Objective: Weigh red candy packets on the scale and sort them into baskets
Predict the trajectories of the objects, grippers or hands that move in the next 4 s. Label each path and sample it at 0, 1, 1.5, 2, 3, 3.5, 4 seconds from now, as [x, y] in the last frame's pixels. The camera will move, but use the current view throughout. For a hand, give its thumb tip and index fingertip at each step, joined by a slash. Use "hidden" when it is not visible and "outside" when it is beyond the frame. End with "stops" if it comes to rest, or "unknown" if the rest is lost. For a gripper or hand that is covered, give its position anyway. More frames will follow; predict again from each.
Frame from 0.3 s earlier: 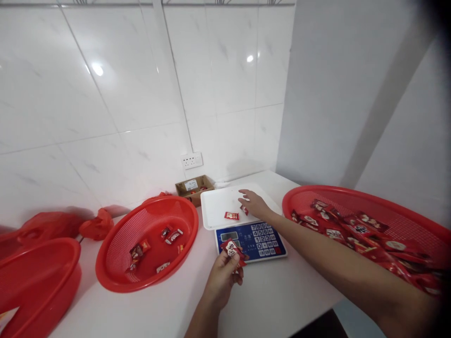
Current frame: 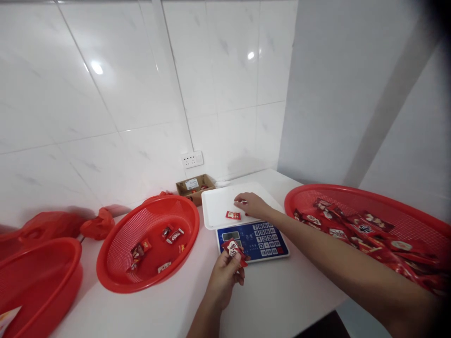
dark red candy packet: [242, 202] [249, 208] stops
red candy packet with white label: [233, 249] [235, 218] [231, 214] stops
orange-red candy packet: [242, 260] [240, 261] [245, 258] [246, 229] [240, 207] stops
left hand: [239, 252]/[242, 252] [240, 253]/[237, 252] [249, 257]/[242, 257] [239, 251]/[235, 246] [243, 254]/[240, 251] [246, 256]/[244, 253] [252, 258]/[248, 255]
right hand: [235, 204]/[233, 202] [246, 211]/[242, 199] [250, 256]/[244, 252] [250, 227]/[248, 221] [314, 235]/[303, 228] [311, 227]/[312, 210] [312, 225]/[304, 220]

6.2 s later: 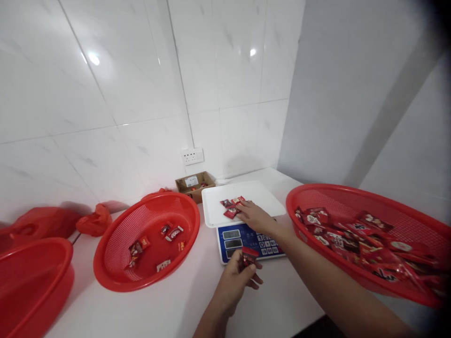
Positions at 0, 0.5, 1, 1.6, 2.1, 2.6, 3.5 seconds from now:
red candy packet: [249, 256] [265, 282] [266, 281] [258, 265] [246, 213] [244, 211] [241, 207]
left hand: [258, 264]/[255, 258] [280, 298]/[275, 287] [278, 294]/[266, 282] [262, 266]/[256, 268] [242, 251]/[246, 253] [242, 252]/[249, 254] [266, 282]/[268, 277]
right hand: [238, 214]/[233, 207] [265, 265]/[261, 261] [267, 272]/[272, 295] [264, 262]/[260, 258] [244, 213]/[244, 200] [224, 208]/[222, 198] [251, 278]/[257, 290]

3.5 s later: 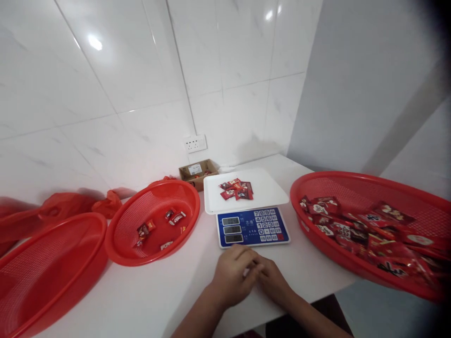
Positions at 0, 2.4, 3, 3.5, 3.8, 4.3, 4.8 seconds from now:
red plastic basket: [48, 268] [48, 268] [48, 268] [48, 268] [48, 268] [48, 268] [148, 220]
left hand: [258, 266]/[262, 261] [219, 194]/[214, 180] [235, 190]/[231, 184] [229, 195]/[227, 189] [220, 191]/[218, 185] [193, 206]/[190, 200] [190, 224]/[186, 220]
right hand: [245, 261]/[251, 271] [243, 265]/[246, 275] [243, 265]/[245, 275] [246, 250]/[244, 257] [247, 203]/[243, 197] [243, 196]/[239, 197] [221, 197]/[218, 192]

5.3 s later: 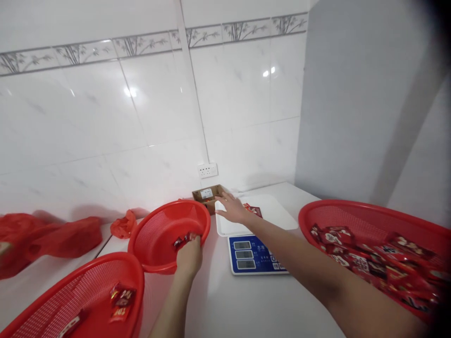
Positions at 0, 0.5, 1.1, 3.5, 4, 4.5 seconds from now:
red plastic basket: [169, 235] [169, 235] [170, 236] [193, 232] stops
red and white candy packet: hidden hidden hidden hidden [334, 215] [273, 200]
right hand: [216, 212]/[216, 198] [239, 211]/[239, 209] [192, 199]/[194, 201] unknown

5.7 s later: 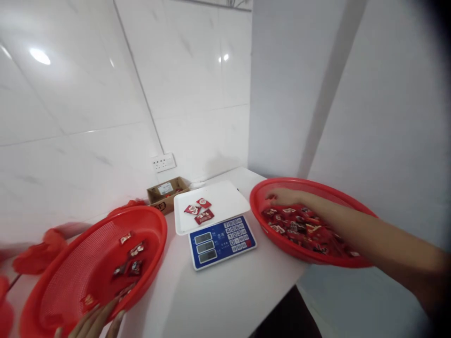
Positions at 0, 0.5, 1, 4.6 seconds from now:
red candy packet: hidden [272, 213] [249, 187] [218, 212]
right hand: [270, 205]/[264, 202] [277, 220]/[268, 218] [251, 193]/[244, 186] [264, 189]/[263, 188]

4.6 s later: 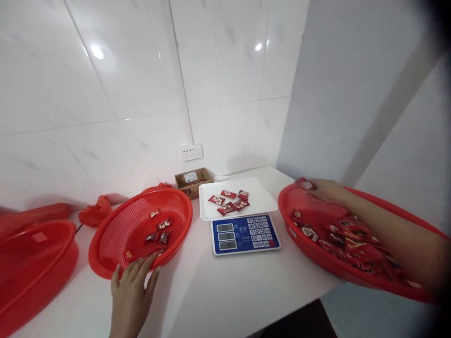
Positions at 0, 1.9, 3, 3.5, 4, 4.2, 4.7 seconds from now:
red plastic basket: [28, 268] [28, 268] [133, 233] [156, 240] [149, 245] [149, 251] [155, 255]
red plastic basket: [142, 232] [142, 232] [142, 232] [9, 326] [4, 301] stops
left hand: [156, 269]/[154, 255] [123, 266]/[120, 268] [102, 257]/[104, 253] [92, 238]/[87, 233] [103, 239]/[102, 223] [113, 235]/[111, 221] [153, 295]/[157, 267]
right hand: [296, 188]/[295, 188] [296, 235]/[289, 225] unknown

